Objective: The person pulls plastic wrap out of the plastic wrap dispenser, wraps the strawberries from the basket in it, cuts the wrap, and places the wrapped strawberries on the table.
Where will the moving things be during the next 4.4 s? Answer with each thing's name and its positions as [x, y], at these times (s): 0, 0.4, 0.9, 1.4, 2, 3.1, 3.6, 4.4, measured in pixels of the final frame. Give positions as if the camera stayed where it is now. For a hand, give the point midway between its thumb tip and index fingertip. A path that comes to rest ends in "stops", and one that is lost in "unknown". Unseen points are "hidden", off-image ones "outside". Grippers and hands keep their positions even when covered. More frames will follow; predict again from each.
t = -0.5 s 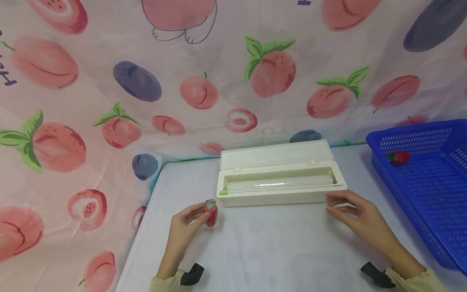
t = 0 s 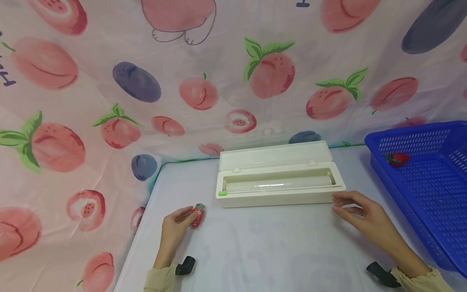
clear plastic wrap sheet: hidden hidden hidden hidden hidden [282, 188] [281, 187] [273, 182]
left hand: [198, 210] [197, 210] [198, 197] [229, 195] [256, 193] [257, 190] [256, 186] [255, 181]
right hand: [334, 202] [334, 201] [330, 195] [322, 192] [313, 186] [311, 188] [307, 185] [293, 181]

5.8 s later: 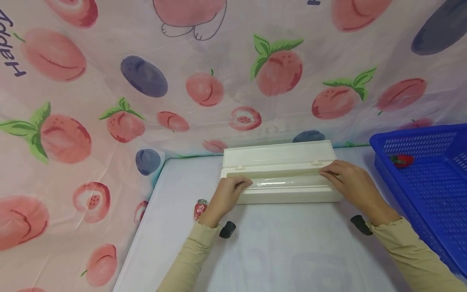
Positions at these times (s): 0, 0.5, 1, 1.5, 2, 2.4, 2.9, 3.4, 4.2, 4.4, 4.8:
clear plastic wrap sheet: [286, 178] [284, 177] [281, 174] [281, 169] [282, 166] [283, 165] [283, 166] [285, 175] [285, 207] [284, 215] [285, 228]
left hand: [252, 184] [245, 183] [238, 172] [236, 162] [235, 156] [231, 155] [226, 154] [222, 169] [223, 209] [225, 222] [233, 238]
right hand: [321, 174] [323, 171] [324, 166] [328, 159] [334, 154] [336, 152] [341, 150] [347, 161] [348, 211] [344, 228] [338, 249]

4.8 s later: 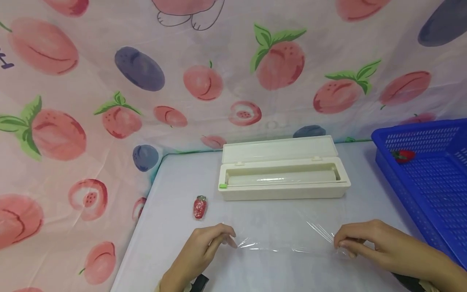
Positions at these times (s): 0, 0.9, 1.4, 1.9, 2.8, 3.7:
clear plastic wrap sheet: [285, 225] [286, 231] [286, 234] [287, 236] stops
left hand: [233, 235] [242, 251] [240, 265] [244, 257] stops
right hand: [340, 246] [334, 262] [340, 271] [334, 268] [337, 260] [375, 192]

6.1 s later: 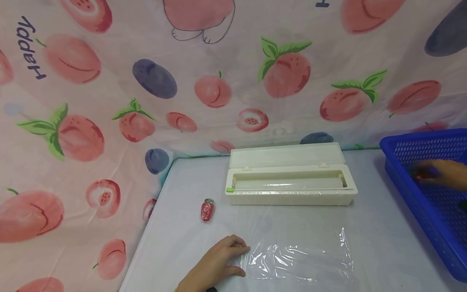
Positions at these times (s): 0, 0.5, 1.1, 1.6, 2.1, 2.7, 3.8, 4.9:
red strawberry with green leaves: hidden hidden [424, 162] [418, 158] [404, 168] [358, 194] [294, 244] [287, 256]

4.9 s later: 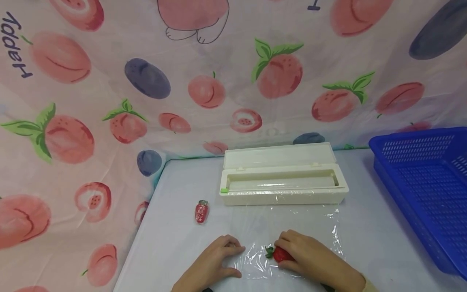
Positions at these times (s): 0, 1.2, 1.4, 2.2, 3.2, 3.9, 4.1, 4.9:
red strawberry with green leaves: [282, 255] [284, 254] [284, 254] [284, 254] [284, 254] [283, 244] [283, 242] [281, 237]
clear plastic wrap sheet: [288, 238] [288, 238] [288, 238] [287, 240] [286, 235] [285, 230] [284, 229] [282, 227]
left hand: [245, 262] [245, 261] [244, 264] [238, 271] [235, 260] [232, 244] [232, 240] [233, 233]
right hand: [277, 256] [322, 263] [326, 267] [339, 277] [335, 265] [335, 241] [334, 237] [331, 229]

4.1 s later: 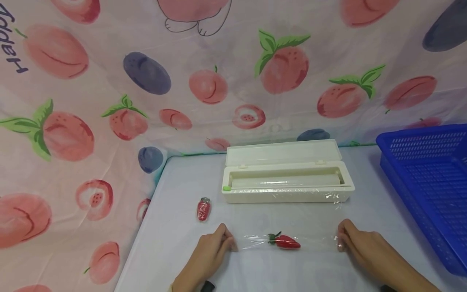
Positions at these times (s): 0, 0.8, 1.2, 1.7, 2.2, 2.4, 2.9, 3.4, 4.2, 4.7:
red strawberry with green leaves: [286, 242] [285, 236] [284, 234] [284, 234] [285, 233] [284, 231] stops
left hand: [234, 239] [236, 232] [235, 231] [235, 229] [233, 229] [234, 228] [237, 229] [240, 229] [242, 235] [240, 234]
right hand: [339, 237] [336, 228] [335, 225] [334, 226] [335, 226] [335, 226] [332, 227] [332, 230] stops

